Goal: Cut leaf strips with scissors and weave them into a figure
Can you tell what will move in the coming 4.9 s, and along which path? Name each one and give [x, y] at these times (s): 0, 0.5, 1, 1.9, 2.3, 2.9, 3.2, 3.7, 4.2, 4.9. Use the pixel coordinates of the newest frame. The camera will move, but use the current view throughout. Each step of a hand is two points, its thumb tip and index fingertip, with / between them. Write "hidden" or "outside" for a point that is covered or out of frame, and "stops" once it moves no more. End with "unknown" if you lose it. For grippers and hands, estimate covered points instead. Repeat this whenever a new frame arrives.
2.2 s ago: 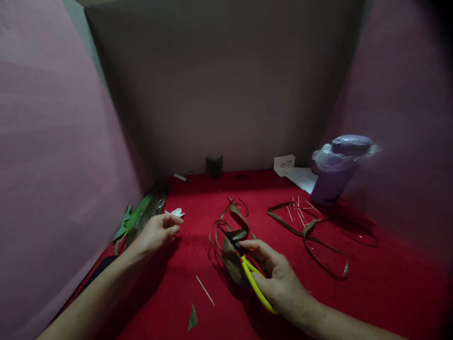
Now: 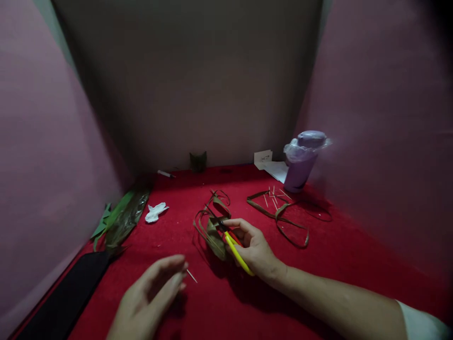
yellow-handled scissors: [230, 240] [232, 235] [232, 234] [240, 269] [241, 270] [243, 268] [243, 268] [244, 269] [245, 273] [242, 275]
long olive leaf slit into strips: [213, 234] [211, 224] [207, 222] [199, 218] [200, 219] [200, 219] [200, 219] [203, 220] stops
left hand: [190, 264]/[191, 254] [220, 229]/[218, 225] [216, 228]/[213, 221] [208, 225]/[204, 219] [209, 226]/[205, 218] [209, 225]/[205, 218] [209, 227]/[204, 218] [213, 230]/[209, 220] [214, 233]/[211, 222] [217, 235]/[211, 218]
right hand: [222, 247]/[224, 226] [223, 240]/[224, 222] [222, 240]/[225, 223] [225, 309]/[235, 262] [227, 306]/[234, 265] [229, 296]/[237, 271] [231, 305]/[238, 270] [231, 308]/[241, 272] [232, 302]/[242, 278] [233, 309]/[237, 278]

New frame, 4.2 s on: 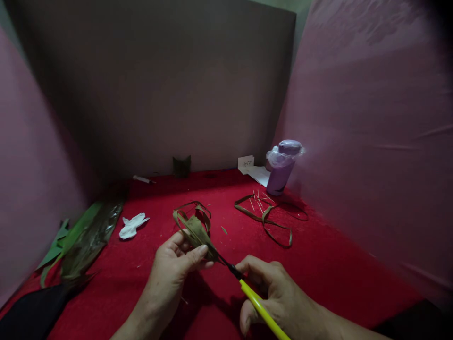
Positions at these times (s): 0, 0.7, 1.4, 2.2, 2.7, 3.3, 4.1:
yellow-handled scissors: [244, 285] [241, 288] [241, 288] [239, 291] [238, 289] [237, 289] [234, 299]
long olive leaf slit into strips: [197, 233] [200, 232] [204, 237] [206, 240] [210, 242] [211, 243] [207, 251]
left hand: [210, 245]/[205, 233] [213, 248]/[204, 228] [217, 253]/[208, 231] [218, 255]/[207, 232] [221, 261]/[212, 235] [223, 261]/[212, 233] [206, 242]/[208, 233]
right hand: [234, 322]/[241, 291] [235, 330]/[236, 292] [235, 334]/[238, 279] [226, 318]/[232, 296] [224, 323]/[226, 288] [224, 320]/[232, 294] [227, 333]/[234, 301]

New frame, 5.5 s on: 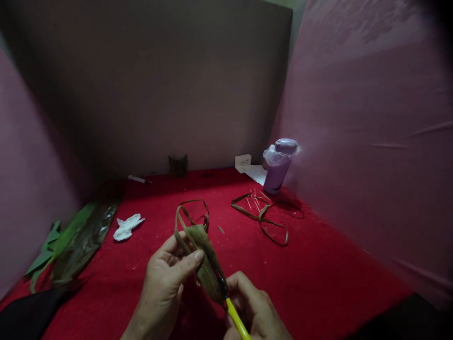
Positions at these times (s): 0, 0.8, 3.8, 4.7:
left hand: [205, 248]/[199, 232] [212, 257]/[206, 235] [206, 255]/[196, 231] [209, 263]/[202, 235]

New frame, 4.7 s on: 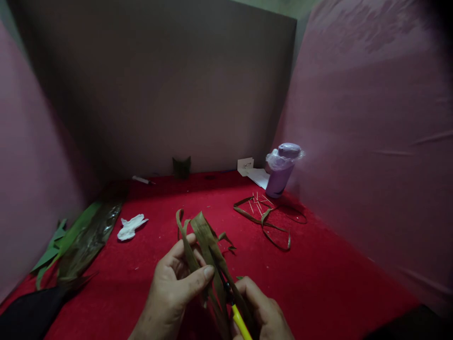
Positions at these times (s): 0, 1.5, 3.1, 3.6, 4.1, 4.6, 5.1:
long olive leaf slit into strips: [210, 254] [208, 260] [214, 263] [202, 261] [203, 246] [203, 249] [205, 249]
left hand: [213, 265]/[205, 237] [206, 256]/[204, 238] [203, 256]/[209, 243] [198, 244]/[199, 238] [198, 236]/[189, 222] [198, 243]/[186, 224] [201, 246]/[189, 226]
right hand: outside/[230, 313] [217, 330]/[229, 317] unknown

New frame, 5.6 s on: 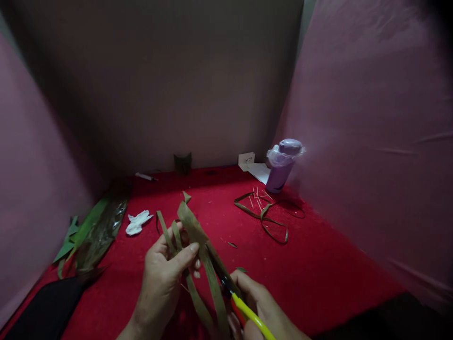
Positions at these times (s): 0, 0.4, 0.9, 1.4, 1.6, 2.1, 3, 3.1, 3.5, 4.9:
left hand: [200, 243]/[190, 226] [201, 247]/[193, 232] [204, 250]/[194, 233] [205, 250]/[197, 238] [206, 252]/[199, 241] [204, 256]/[199, 252] [201, 251]/[200, 246] [202, 252]/[199, 247] [204, 253]/[200, 253] [196, 246]/[193, 236]
right hand: outside/[229, 307] outside/[227, 302] outside/[234, 307] outside/[229, 304] outside/[226, 303] [216, 336]/[230, 307] outside/[229, 306] outside/[229, 306] [221, 339]/[234, 307] outside/[232, 309]

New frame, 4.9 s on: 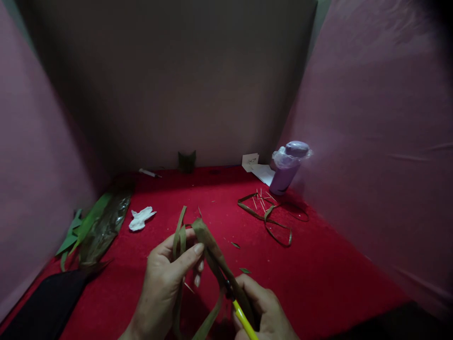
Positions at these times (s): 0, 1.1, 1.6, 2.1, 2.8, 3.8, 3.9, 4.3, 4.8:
left hand: [203, 245]/[200, 234] [210, 251]/[206, 234] [216, 257]/[213, 239] [206, 247]/[208, 240] [210, 249]/[208, 231] [214, 255]/[212, 234] [210, 250]/[211, 233] [204, 248]/[206, 232] [209, 249]/[210, 234]
right hand: outside/[237, 310] outside/[235, 312] outside/[230, 306] [224, 337]/[232, 311] outside/[232, 308] [219, 332]/[237, 309] [220, 334]/[237, 309] outside/[233, 312] [219, 336]/[230, 309]

